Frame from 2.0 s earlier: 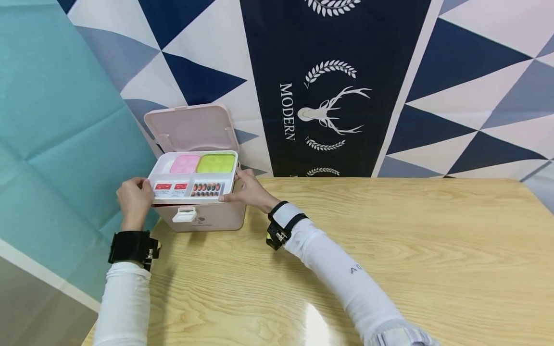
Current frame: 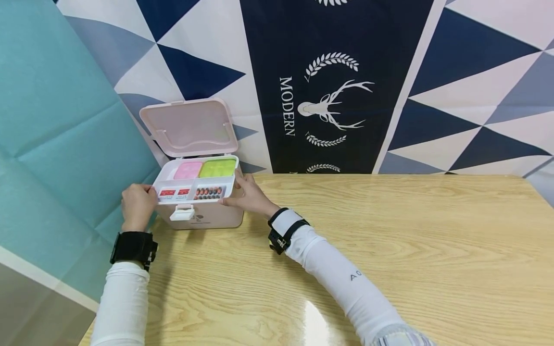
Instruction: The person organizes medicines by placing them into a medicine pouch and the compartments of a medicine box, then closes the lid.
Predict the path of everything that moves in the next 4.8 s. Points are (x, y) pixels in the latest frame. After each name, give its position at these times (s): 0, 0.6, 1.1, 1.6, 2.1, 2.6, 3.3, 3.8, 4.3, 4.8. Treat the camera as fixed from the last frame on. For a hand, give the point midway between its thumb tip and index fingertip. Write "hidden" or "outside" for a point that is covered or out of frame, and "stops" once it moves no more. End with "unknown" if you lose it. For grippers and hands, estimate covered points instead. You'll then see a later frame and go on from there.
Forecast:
pink medicine box with hinged lid: (198, 201) (198, 201) (198, 201) (199, 201) (202, 203) (214, 210) (239, 217) (269, 223) (306, 229) (344, 235)
white compartment tray with medicines: (196, 180) (195, 180) (194, 180) (195, 180) (199, 184) (210, 193) (235, 202) (267, 209) (309, 218) (352, 229)
left hand: (161, 189) (159, 195) (155, 196) (161, 183) (162, 190) (175, 200) (201, 207) (229, 211) (262, 213) (295, 218)
right hand: (237, 184) (237, 183) (236, 174) (238, 171) (244, 173) (260, 180) (290, 189) (324, 197) (368, 205) (410, 215)

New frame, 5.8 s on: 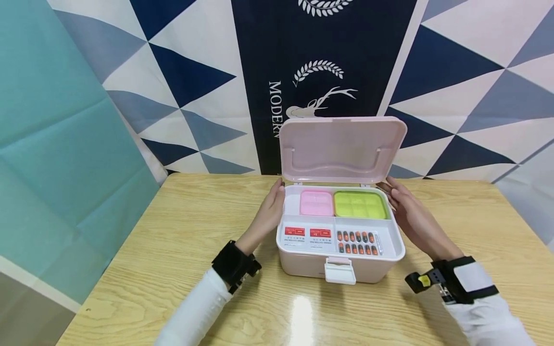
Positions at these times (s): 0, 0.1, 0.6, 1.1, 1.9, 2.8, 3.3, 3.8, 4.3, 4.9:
left hand: (290, 181) (291, 174) (291, 162) (287, 168) (285, 201) (292, 225) (301, 237) (322, 251) (331, 254) (338, 267)
right hand: (397, 180) (397, 176) (400, 163) (409, 172) (414, 215) (405, 230) (406, 244) (378, 257) (364, 261) (360, 269)

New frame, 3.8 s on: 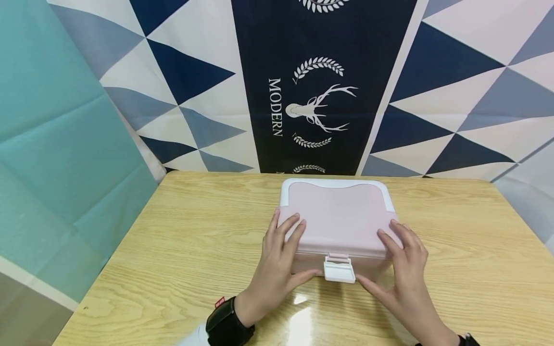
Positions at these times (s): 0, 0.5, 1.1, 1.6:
left hand: (322, 249) (330, 253) (337, 265) (336, 262)
right hand: (378, 256) (364, 259) (360, 267) (357, 265)

